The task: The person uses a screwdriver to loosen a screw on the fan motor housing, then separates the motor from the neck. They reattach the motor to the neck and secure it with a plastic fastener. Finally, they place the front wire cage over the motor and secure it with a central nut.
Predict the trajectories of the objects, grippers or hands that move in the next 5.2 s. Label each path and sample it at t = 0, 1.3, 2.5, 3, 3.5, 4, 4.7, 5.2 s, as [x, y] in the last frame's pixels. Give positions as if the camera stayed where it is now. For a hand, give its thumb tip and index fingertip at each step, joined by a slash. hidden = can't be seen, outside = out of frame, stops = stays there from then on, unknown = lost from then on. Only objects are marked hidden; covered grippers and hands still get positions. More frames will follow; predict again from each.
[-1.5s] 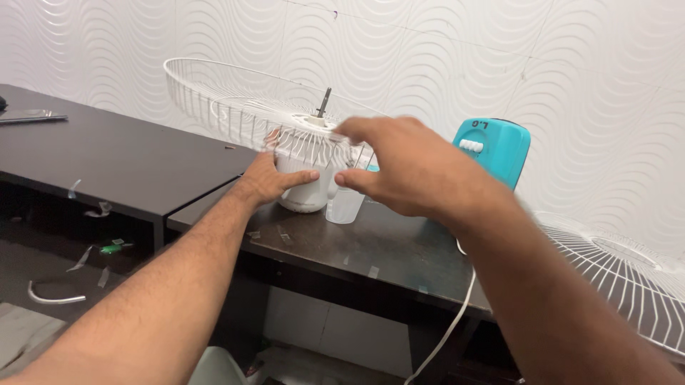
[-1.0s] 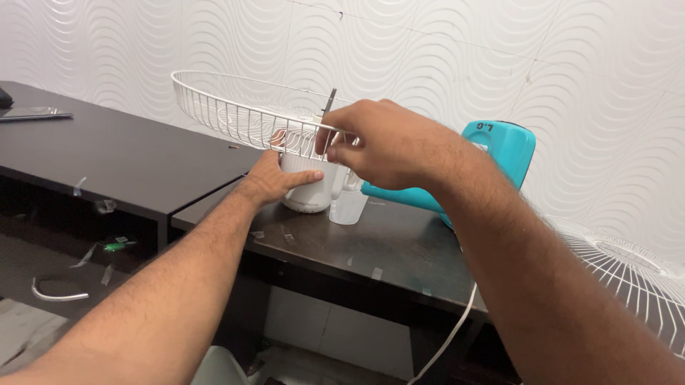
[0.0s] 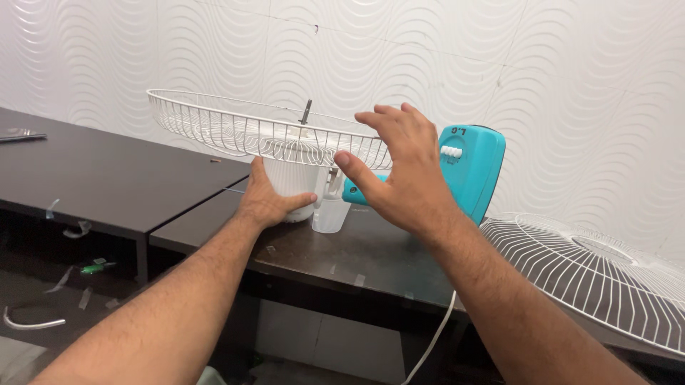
white wire fan cage: [280, 130] [280, 130] [280, 130] [280, 130] [288, 141] stops
white plastic ring nut: hidden [483, 265] [305, 112] [304, 128] [305, 130] [305, 129] [301, 127] [306, 131]
right hand: [339, 162]/[359, 120] [493, 268]/[488, 263] [309, 118]/[304, 101] [304, 132]/[314, 80] [291, 122]/[314, 129] [310, 134]/[313, 134] [304, 129]/[303, 129] [315, 127]/[311, 130]

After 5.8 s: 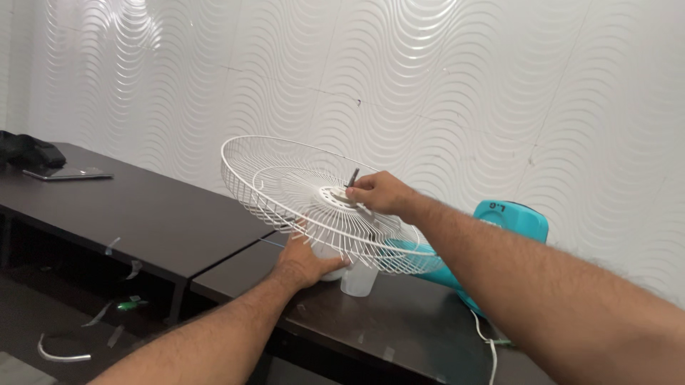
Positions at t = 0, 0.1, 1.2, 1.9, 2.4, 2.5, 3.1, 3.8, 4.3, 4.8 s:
left hand: [350, 264]/[310, 213] [347, 265]/[310, 220] [347, 207]/[330, 184] [331, 192]/[334, 189] [324, 191]/[325, 187] [324, 192]/[326, 188] [319, 199]/[332, 191] [318, 151]/[318, 144] [249, 148]/[249, 157] [243, 157]/[234, 162]
right hand: [349, 194]/[351, 195] [352, 199]/[352, 195] [355, 203]/[360, 200] [356, 200]/[357, 201] [350, 202]/[350, 196] [349, 200]/[347, 185] [347, 200]/[349, 191] [339, 197]/[350, 196] [344, 198]/[352, 193] [333, 194]/[358, 197]

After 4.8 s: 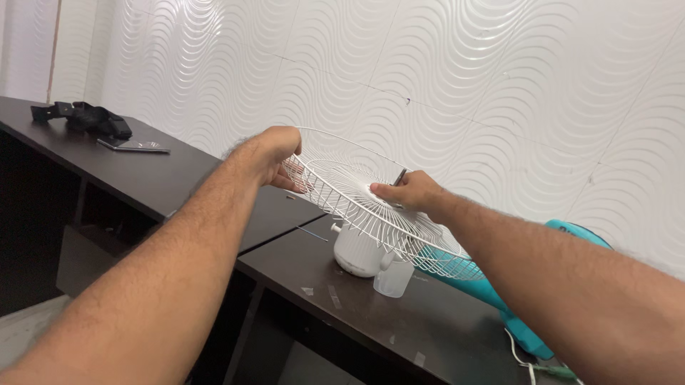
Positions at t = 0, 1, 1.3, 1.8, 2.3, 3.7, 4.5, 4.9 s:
white wire fan cage: [375, 205] [393, 214] stops
left hand: [295, 147]/[284, 151] [393, 199]/[378, 193] [401, 197]/[375, 183] [407, 199]/[384, 187] [401, 209]/[382, 192] [410, 192]/[377, 180] [392, 205]/[389, 193] [396, 201]/[380, 188]
right hand: [376, 192]/[399, 197] [404, 206]/[403, 206] [404, 209]/[403, 204] stops

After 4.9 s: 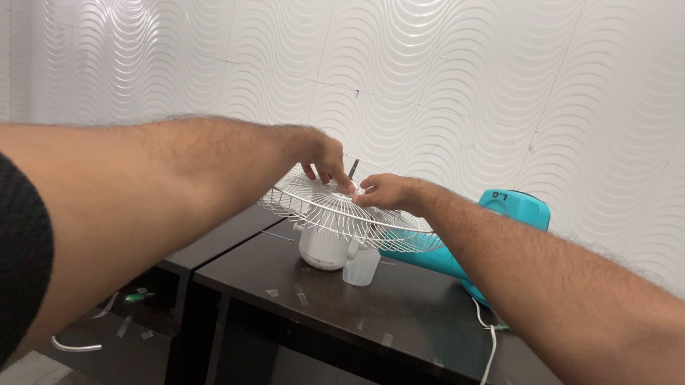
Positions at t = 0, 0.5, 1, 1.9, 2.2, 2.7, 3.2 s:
left hand: [351, 192]/[336, 181] [346, 191]/[341, 180] [341, 191]/[347, 179] [334, 176]/[331, 177] [360, 189]/[343, 174] [334, 183]/[339, 178] [342, 181]/[337, 176]
right hand: [355, 200]/[365, 188] [354, 201]/[365, 189] [354, 201]/[365, 190] [352, 203]/[361, 184] [355, 202]/[369, 169] [353, 206]/[363, 193] [351, 203]/[361, 195]

